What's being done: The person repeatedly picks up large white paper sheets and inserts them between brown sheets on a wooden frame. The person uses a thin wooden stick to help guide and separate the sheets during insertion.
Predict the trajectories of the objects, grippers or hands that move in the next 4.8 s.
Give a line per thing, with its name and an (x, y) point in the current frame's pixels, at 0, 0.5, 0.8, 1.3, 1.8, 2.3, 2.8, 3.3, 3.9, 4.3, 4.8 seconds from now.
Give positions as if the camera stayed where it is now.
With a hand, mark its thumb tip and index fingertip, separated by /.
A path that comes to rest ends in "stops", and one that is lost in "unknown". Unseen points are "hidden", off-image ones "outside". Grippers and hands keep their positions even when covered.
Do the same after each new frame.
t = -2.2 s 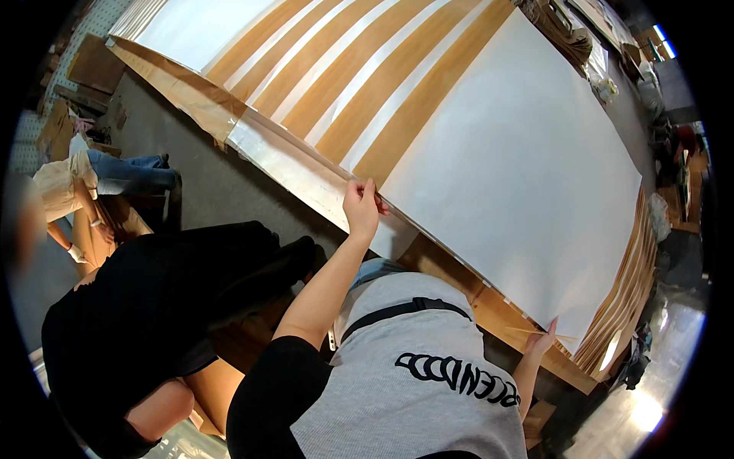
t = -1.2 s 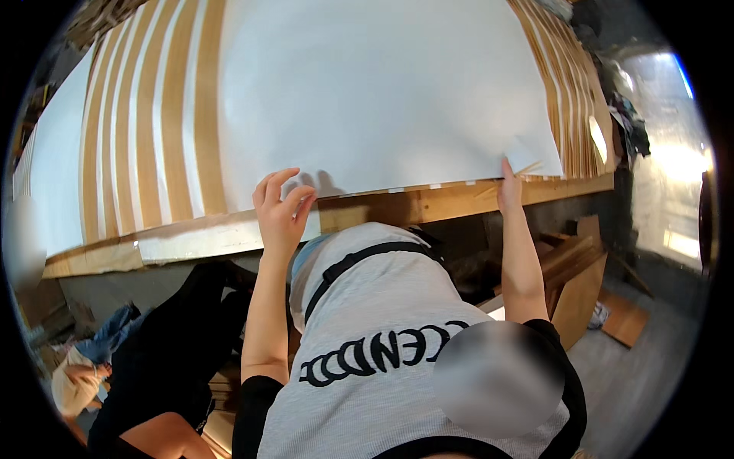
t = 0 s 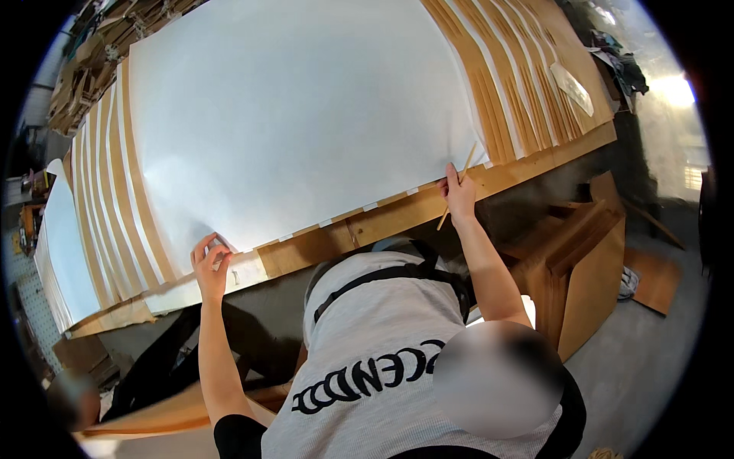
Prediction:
thin wooden stick: (460, 181) (456, 186) (451, 205) (489, 185) (494, 234) (542, 245) (589, 230) (608, 254) (595, 284) (593, 282) (597, 277)
large white paper sheet: (298, 120) (305, 121) (305, 111) (311, 96) (649, 257) stops
left hand: (229, 257)/(225, 254) (228, 258)/(224, 256) (227, 255)/(225, 254) (225, 256)/(225, 254) (386, 181)/(386, 174) (548, 194)/(550, 197) (599, 169)/(601, 173) (604, 166)/(604, 168) (618, 181)/(616, 182) (626, 207)/(624, 211) (613, 210)/(608, 215)
right hand: (450, 165)/(445, 182) (448, 168)/(442, 183) (452, 167)/(449, 179) (486, 191)/(482, 192) (496, 235)/(491, 237) (543, 250)/(537, 249) (590, 236)/(585, 236) (607, 257)/(605, 256) (597, 281)/(595, 281) (595, 278)/(594, 280) (598, 275)/(596, 278)

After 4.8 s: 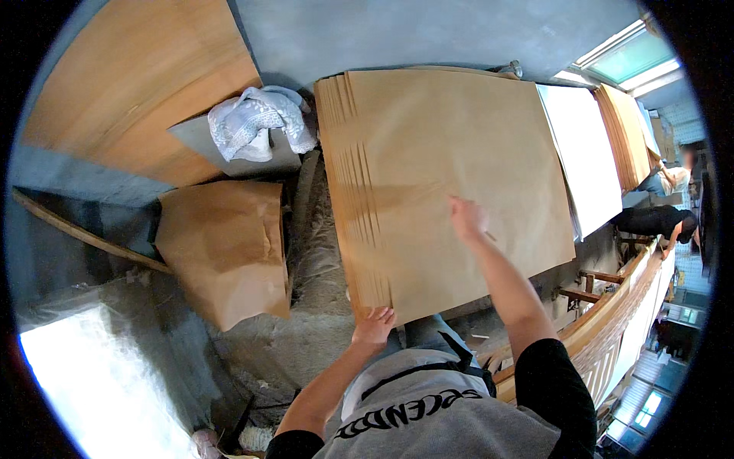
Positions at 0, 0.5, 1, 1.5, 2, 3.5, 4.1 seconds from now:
thin wooden stick: (464, 210) (425, 224) (434, 218) (479, 292) (531, 272) (538, 257) (528, 256)
bunch of brown paper sheets: (453, 184) (451, 191) (463, 203) (461, 221) (469, 199) (454, 193) (444, 200)
left hand: (387, 329)/(393, 315) (377, 283)/(375, 275) (375, 253)/(370, 247) (421, 327)/(423, 309) (434, 292)/(435, 292) (426, 292)/(422, 294) (428, 287)/(431, 290)
right hand: (451, 208)/(445, 200) (433, 228)/(424, 216) (438, 223)/(433, 213) (480, 300)/(478, 301) (535, 266)/(533, 279) (530, 254)/(529, 261) (528, 251)/(531, 259)

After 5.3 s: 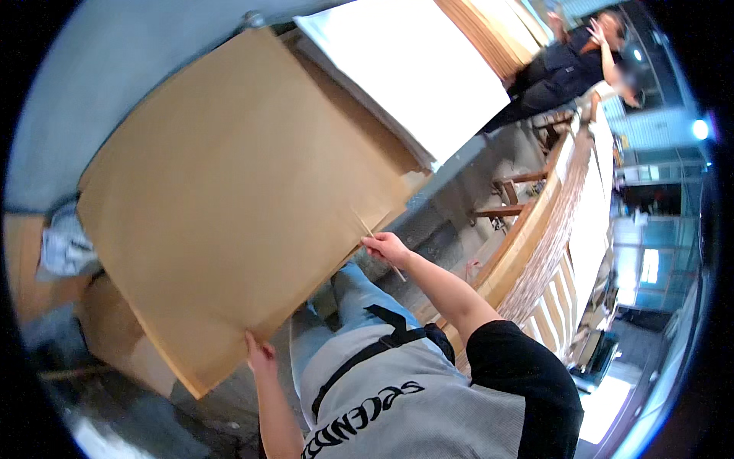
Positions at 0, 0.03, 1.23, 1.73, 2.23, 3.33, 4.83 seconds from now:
thin wooden stick: (376, 241) (385, 233) (467, 172) (297, 295) (221, 327) (387, 183) (419, 216)
bunch of brown paper sheets: (241, 207) (245, 200) (240, 194) (188, 218) (177, 308) (308, 290) (161, 324)
large white paper sheet: (407, 71) (407, 71) (421, 66) (337, 177) (204, 214) (232, 204) (262, 221)
left hand: (245, 333)/(250, 330) (246, 335)/(252, 332) (263, 337)/(268, 338) (276, 315)/(283, 312) (278, 315)/(285, 310) (257, 351)/(264, 349) (246, 367)/(253, 366)
right hand: (365, 239)/(369, 248) (374, 234)/(377, 243) (467, 141)/(463, 144) (271, 258)/(268, 260) (231, 336)/(236, 329) (376, 173)/(379, 178) (407, 206)/(409, 211)

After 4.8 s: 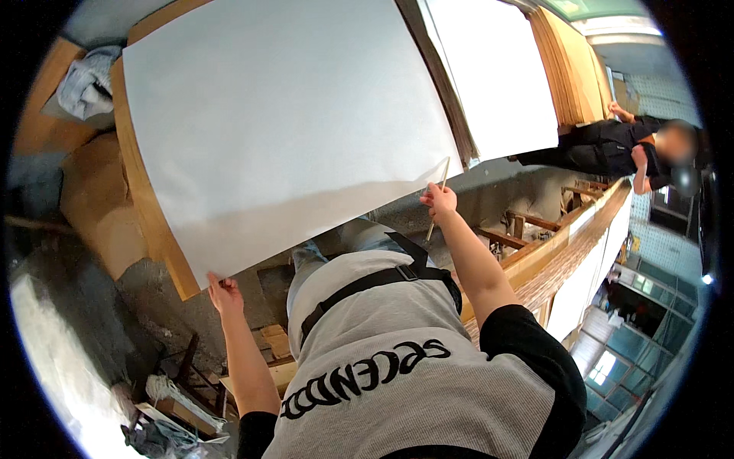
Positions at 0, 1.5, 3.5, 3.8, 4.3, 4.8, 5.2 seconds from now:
thin wooden stick: (438, 197) (416, 202) hidden hidden (548, 323) (528, 293) (531, 291)
bunch of brown paper sheets: (143, 195) (133, 184) (644, 270) (610, 345) (592, 296) (581, 285) (582, 284)
large white paper sheet: (292, 132) (285, 125) hidden (679, 276) (581, 325) (557, 314) (557, 311)
left hand: (208, 274)/(216, 275) (218, 264)/(229, 266) unknown
right hand: (431, 184)/(430, 188) (409, 190)/(407, 200) (640, 400)/(641, 396) (598, 434)/(596, 441) (551, 329)/(543, 329) (529, 305)/(523, 303) (533, 301)/(525, 302)

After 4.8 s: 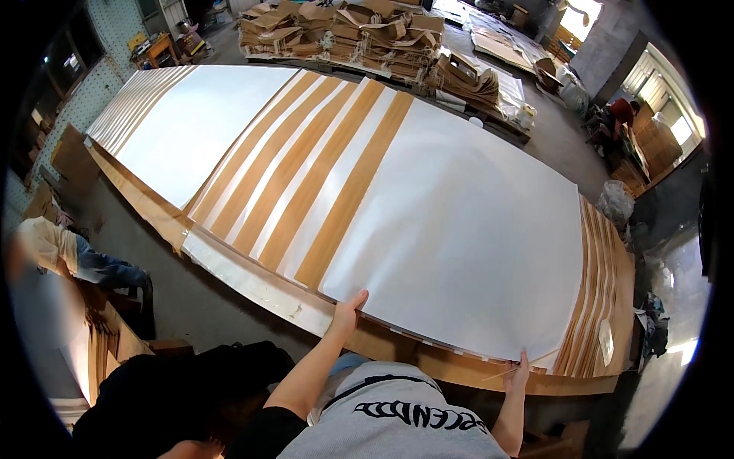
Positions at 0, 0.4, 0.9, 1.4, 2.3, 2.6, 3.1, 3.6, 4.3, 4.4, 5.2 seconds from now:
thin wooden stick: (518, 367) (515, 368) (524, 365) (518, 365) (521, 368) (520, 368) (517, 367) (514, 367) (512, 363) (516, 368) (506, 417)
bunch of brown paper sheets: (356, 189) (349, 188) (346, 193) (342, 195) (343, 199) (339, 208) (337, 210) (353, 194) (363, 189) stops
large white paper sheet: (464, 224) (458, 225) (449, 237) (442, 231) (445, 236) (444, 247) (449, 261) (458, 274) (471, 272) (477, 270) hidden
left hand: (364, 291)/(364, 284) (358, 290)/(362, 286) (313, 282)/(316, 291) (311, 282)/(315, 290) (312, 282)/(316, 292) (311, 282)/(315, 293) (358, 304)/(358, 299) (371, 315)/(372, 313) (365, 313)/(368, 314) (363, 312)/(367, 312) (481, 349)/(490, 347)
right hand: (527, 351)/(522, 349) (522, 353)/(520, 348) (527, 352)/(523, 348) (523, 348)/(518, 349) (525, 352)/(522, 350) (525, 352)/(522, 349) (521, 353)/(516, 351) (515, 353)/(507, 355) (514, 351)/(504, 361) (526, 353)/(510, 356) (503, 427)/(500, 425)

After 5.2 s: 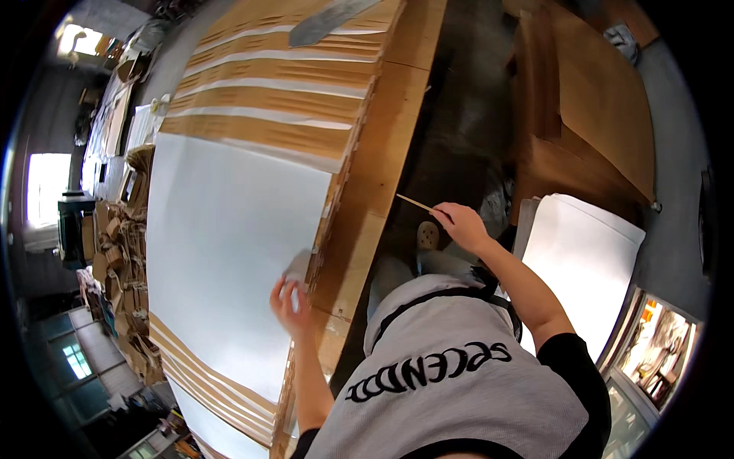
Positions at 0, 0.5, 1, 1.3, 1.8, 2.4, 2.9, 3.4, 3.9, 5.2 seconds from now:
thin wooden stick: (424, 207) (491, 162) (539, 83) (554, 75) (580, 41) (604, 71) (604, 60) (600, 56) (601, 59) (552, 65)
bunch of brown paper sheets: (602, 103) (602, 103) (602, 103) (602, 103) (602, 103) (602, 97) (605, 88) (606, 85) (604, 92) (588, 96)
left hand: (299, 291)/(295, 283) (394, 126)/(399, 119) (460, 28)/(466, 27) (478, 9)/(482, 10) outside outside (552, 5)/(551, 8) (576, 28)/(576, 31) (574, 35)/(568, 36) (554, 38)/(550, 43)
right hand: (437, 214)/(438, 212) (502, 173)/(501, 174) (547, 88)/(544, 91) (559, 79)/(557, 79) (580, 40)/(578, 39) (602, 68)/(602, 68) (603, 56)/(602, 59) (601, 53)/(599, 55) (601, 56)/(601, 58) (548, 54)/(540, 55)

